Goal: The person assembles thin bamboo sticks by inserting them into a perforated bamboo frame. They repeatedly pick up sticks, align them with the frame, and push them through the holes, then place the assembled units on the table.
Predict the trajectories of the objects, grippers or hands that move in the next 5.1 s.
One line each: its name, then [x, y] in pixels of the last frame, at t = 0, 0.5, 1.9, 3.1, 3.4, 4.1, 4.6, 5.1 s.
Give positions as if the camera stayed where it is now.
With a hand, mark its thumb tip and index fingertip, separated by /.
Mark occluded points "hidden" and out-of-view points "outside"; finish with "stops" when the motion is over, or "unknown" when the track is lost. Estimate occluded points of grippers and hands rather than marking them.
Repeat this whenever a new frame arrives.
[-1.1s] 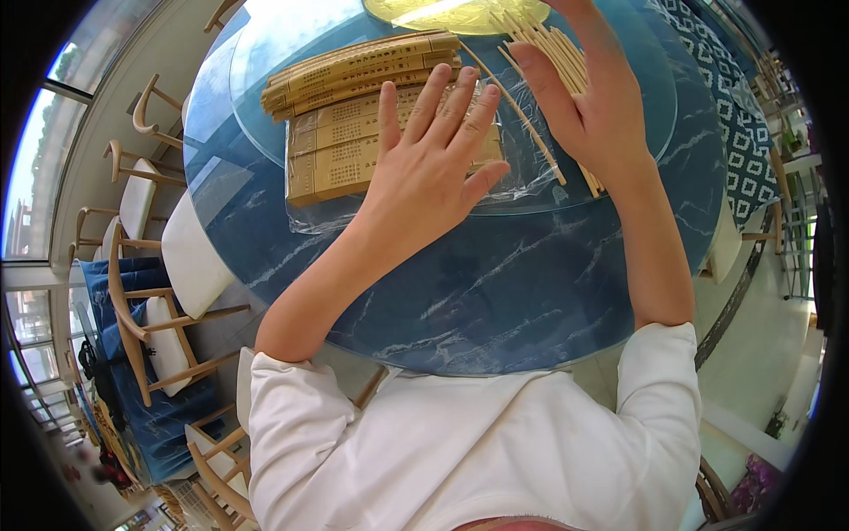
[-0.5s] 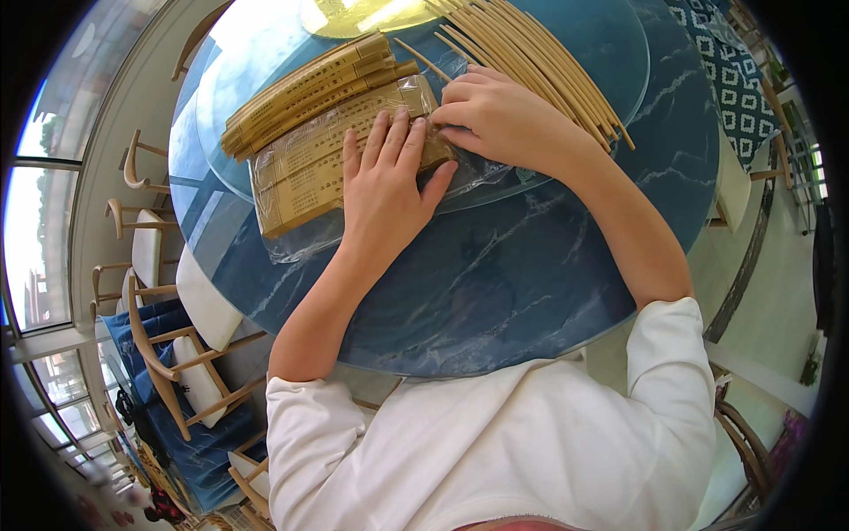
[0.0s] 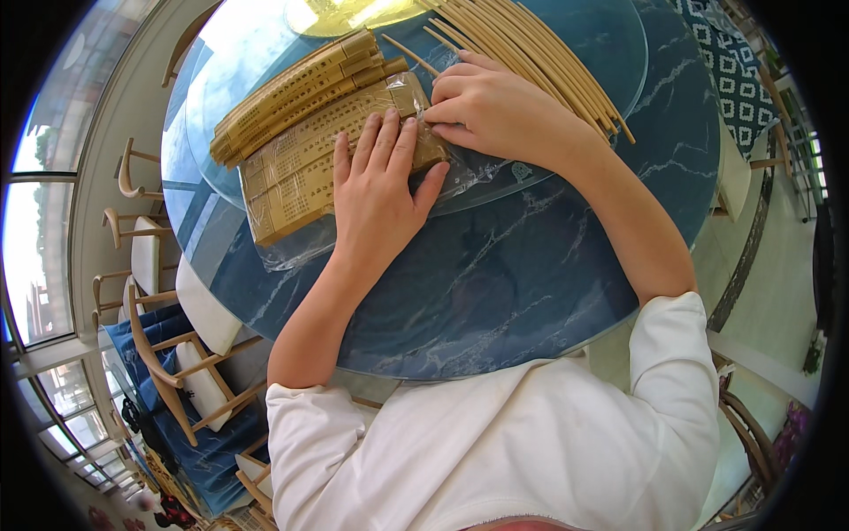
tan paper chopstick sleeve: hidden hidden [510, 7] [437, 91] [432, 84] stops
single bamboo chopstick: [435, 73] [435, 73] [435, 73] [435, 73] [435, 73] [595, 45] [586, 52] [586, 54]
right hand: [441, 129]/[437, 120] [439, 127]/[437, 121] outside [503, 79]/[499, 67] [502, 141]/[516, 134] [717, 60]/[697, 55] [709, 56]/[689, 51] [706, 57]/[686, 49]

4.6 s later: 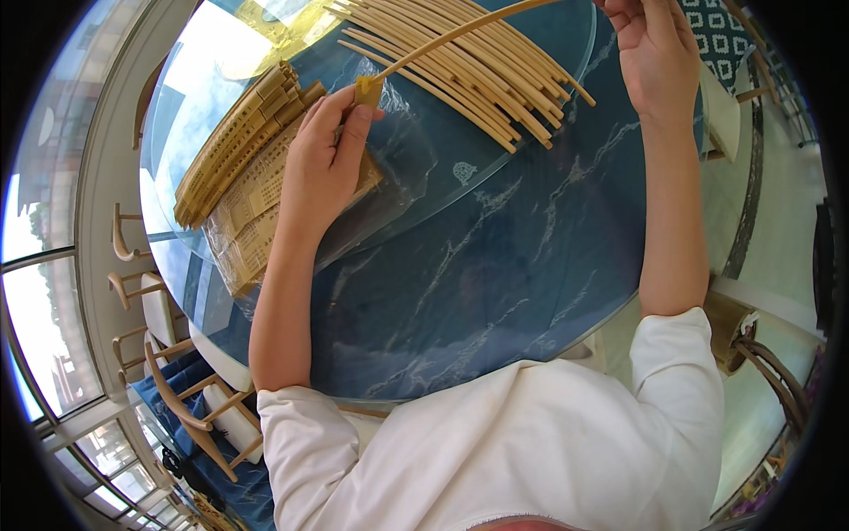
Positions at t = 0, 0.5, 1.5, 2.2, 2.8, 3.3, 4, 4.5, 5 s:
tan paper chopstick sleeve: [363, 96] [358, 98] [365, 105] [361, 105] [352, 103] [364, 106] [361, 109] [367, 111] [375, 109]
single bamboo chopstick: [495, 16] [490, 19] [506, 27] [503, 24] [506, 23] [511, 27] [510, 30] [516, 28] [527, 31]
left hand: [365, 112]/[365, 95] [370, 117]/[370, 108] [374, 119]/[373, 106] [373, 119]/[370, 106] [365, 115]/[363, 97] [373, 119]/[376, 106] [371, 119]/[376, 113] [375, 121]/[380, 117] [371, 112]/[382, 117]
right hand: outside outside outside outside [687, 0]/[656, 1] outside outside/[670, 1] outside [705, 7]/[666, 4]

